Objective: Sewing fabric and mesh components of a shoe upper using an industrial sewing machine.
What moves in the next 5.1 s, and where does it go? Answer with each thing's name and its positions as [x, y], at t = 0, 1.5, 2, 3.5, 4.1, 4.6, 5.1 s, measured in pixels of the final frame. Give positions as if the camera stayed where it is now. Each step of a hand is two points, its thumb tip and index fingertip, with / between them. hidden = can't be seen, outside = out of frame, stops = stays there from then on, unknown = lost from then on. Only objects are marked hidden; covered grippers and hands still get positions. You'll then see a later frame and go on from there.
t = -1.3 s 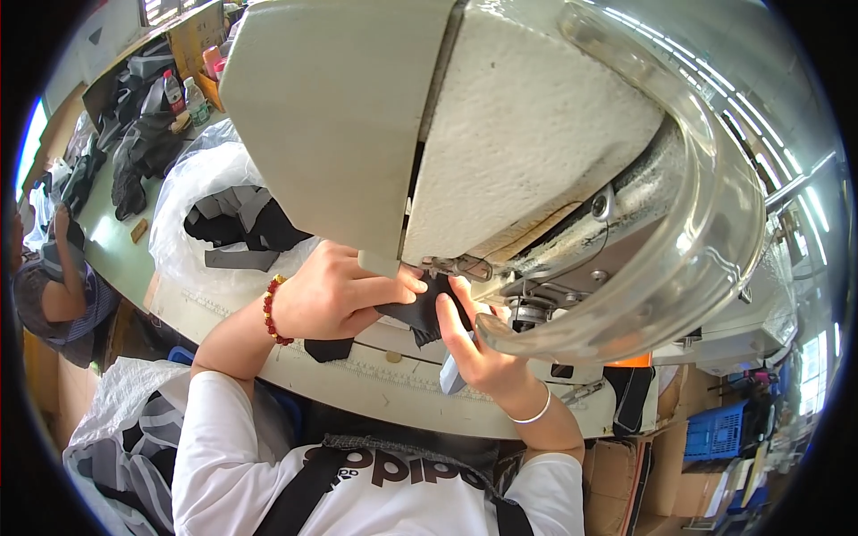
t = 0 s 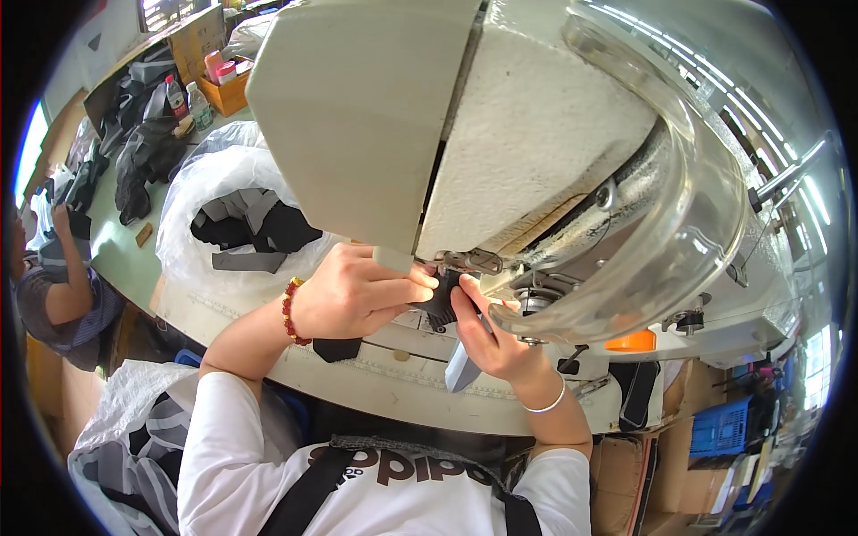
left hand: [402, 296]/[422, 290] [410, 296]/[417, 292] [414, 299]/[417, 293] [415, 294]/[424, 289] [412, 297]/[420, 287] [413, 318]/[425, 306] [409, 307]/[427, 298]
right hand: [474, 303]/[459, 299] [463, 323]/[452, 306] [467, 322]/[454, 304] [470, 300]/[461, 277] [456, 326]/[449, 303] [458, 322]/[454, 300] [459, 314]/[457, 281]

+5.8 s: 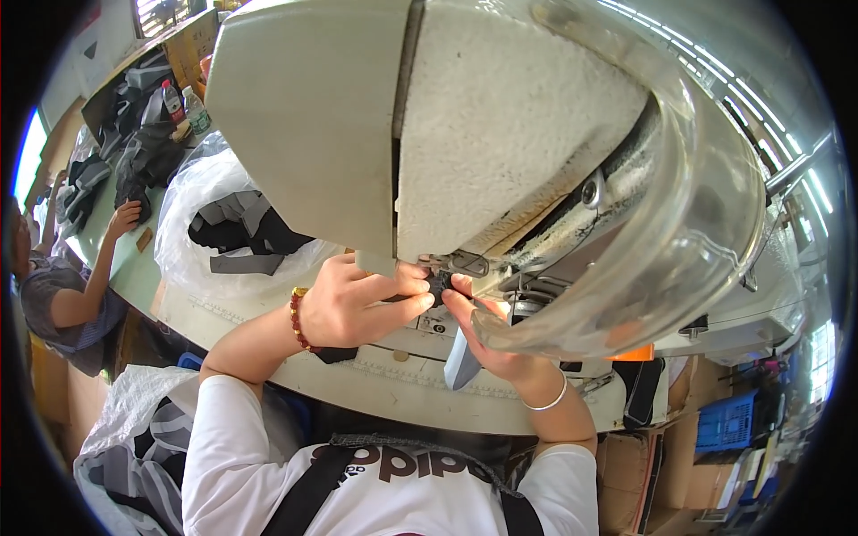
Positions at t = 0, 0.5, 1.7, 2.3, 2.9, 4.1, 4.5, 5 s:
black and grey shoe upper with sewn heel strip: [441, 292] [442, 291] [445, 291] [447, 293] [452, 313] [450, 317] [454, 305] [469, 304]
left hand: [405, 306]/[421, 305] [403, 305]/[419, 301] [418, 303]/[429, 301] [415, 291]/[428, 287] [400, 288]/[421, 285] [401, 278]/[416, 277] [395, 283]/[413, 281] [407, 263]/[415, 266]
right hand: [462, 309]/[456, 295] [447, 307]/[447, 290] [459, 313]/[455, 293] [459, 308]/[451, 288] [461, 318]/[469, 305] [458, 320]/[463, 301] [469, 308]/[463, 291] [501, 288]/[495, 281]

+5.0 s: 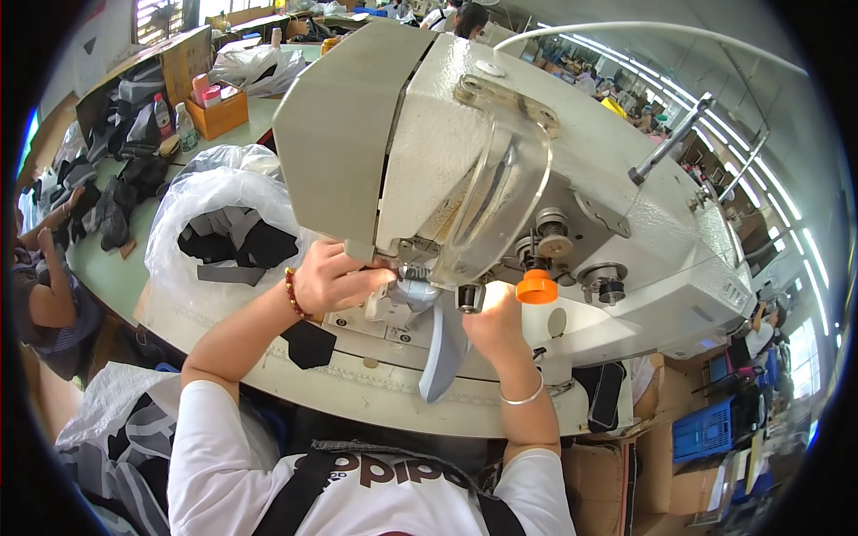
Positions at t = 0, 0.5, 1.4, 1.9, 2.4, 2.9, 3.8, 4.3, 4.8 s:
black and grey shoe upper with sewn heel strip: [432, 311] [466, 405] [631, 506] [528, 521] hidden hidden hidden hidden hidden
left hand: [378, 274]/[385, 275] [439, 343]/[457, 298] [476, 392]/[497, 375] [455, 400]/[453, 396] [423, 489]/[414, 479] [450, 484]/[455, 475] [436, 439]/[436, 433] [369, 399]/[378, 394] [359, 400]/[373, 395]
right hand: [460, 299]/[454, 293] [536, 364]/[527, 338] [651, 492]/[663, 472] [552, 505]/[555, 497] [501, 273]/[479, 268] [472, 249]/[460, 247] [476, 253]/[465, 251] [454, 287]/[447, 289] [472, 293]/[465, 288]

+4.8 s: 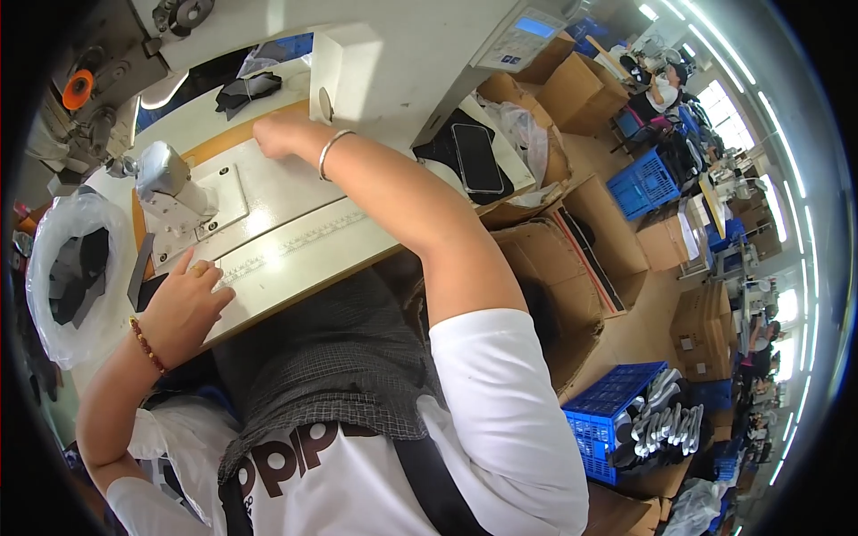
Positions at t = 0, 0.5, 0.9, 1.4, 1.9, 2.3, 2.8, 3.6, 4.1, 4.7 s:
black and grey shoe upper with white stripes: hidden hidden hidden [195, 492] [202, 476] [163, 531] [154, 348] [227, 196] [222, 215] [244, 233]
left hand: [216, 316]/[223, 301] [249, 320]/[268, 296] [130, 339]/[128, 329] [160, 506]/[156, 512] [192, 479]/[187, 487] unknown
right hand: [270, 146]/[266, 147] [276, 124]/[275, 126] [262, 170]/[265, 170] [264, 278]/[258, 280] [260, 304]/[253, 308] [243, 333]/[227, 337] [212, 309]/[190, 253] [256, 256]/[267, 203] [252, 174]/[242, 118] [353, 227]/[320, 195]

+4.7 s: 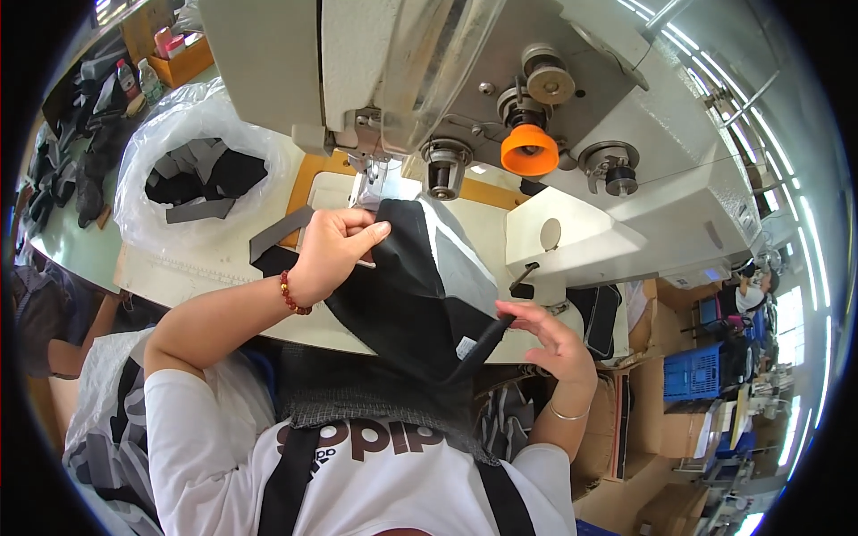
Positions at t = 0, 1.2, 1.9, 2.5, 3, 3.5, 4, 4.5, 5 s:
black and grey shoe upper with white stripes: [422, 288] [403, 255] [405, 254] [408, 269] [404, 271] [413, 279] [407, 281] stops
black fabric heel strip with wide end: [272, 248] [272, 248] [291, 268] [347, 277] [345, 265] [366, 270] [357, 274] stops
left hand: [385, 226]/[385, 240] [368, 203]/[371, 223] [293, 234]/[286, 228] [358, 213]/[365, 238] [337, 212]/[341, 199] [362, 217]/[376, 211] [359, 222]/[367, 210] stops
right hand: [521, 348]/[509, 306] [427, 213]/[396, 185] [423, 210]/[396, 180] [417, 214]/[391, 184] [427, 218]/[385, 197] [426, 224]/[402, 210] [415, 250]/[402, 221] [488, 229]/[404, 231] [419, 262]/[408, 226]

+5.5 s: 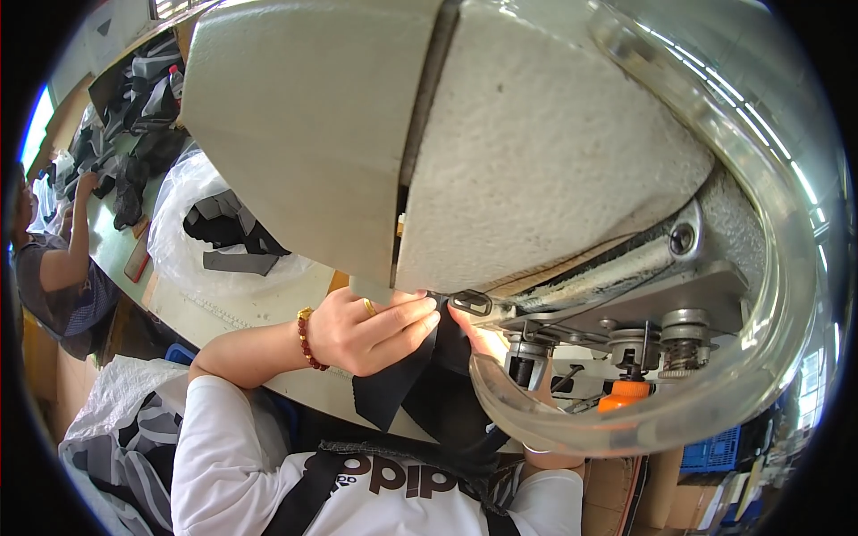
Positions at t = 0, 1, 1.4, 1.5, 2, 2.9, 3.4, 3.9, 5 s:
black and grey shoe upper with white stripes: [448, 389] [448, 384] [441, 385] [440, 385] [441, 385] [446, 365] [451, 393] [446, 388] [465, 384]
black fabric heel strip with wide end: [397, 375] [399, 365] [390, 364] [389, 362] [387, 363] [361, 333] [408, 330] [383, 389] [394, 400]
left hand: [410, 315]/[427, 315] [409, 320]/[425, 313] [408, 319]/[427, 310] [406, 315]/[427, 306] [410, 322]/[425, 312] [405, 296]/[415, 287] [388, 367]/[415, 359] [381, 383]/[392, 363] [389, 376]/[402, 361]
right hand: [475, 353]/[471, 334] [482, 344]/[466, 306] [475, 337]/[453, 298] [478, 335]/[456, 297] [477, 340]/[455, 303] [455, 351]/[480, 325] [474, 350]/[462, 330] [474, 352]/[473, 350] [493, 331]/[482, 322]

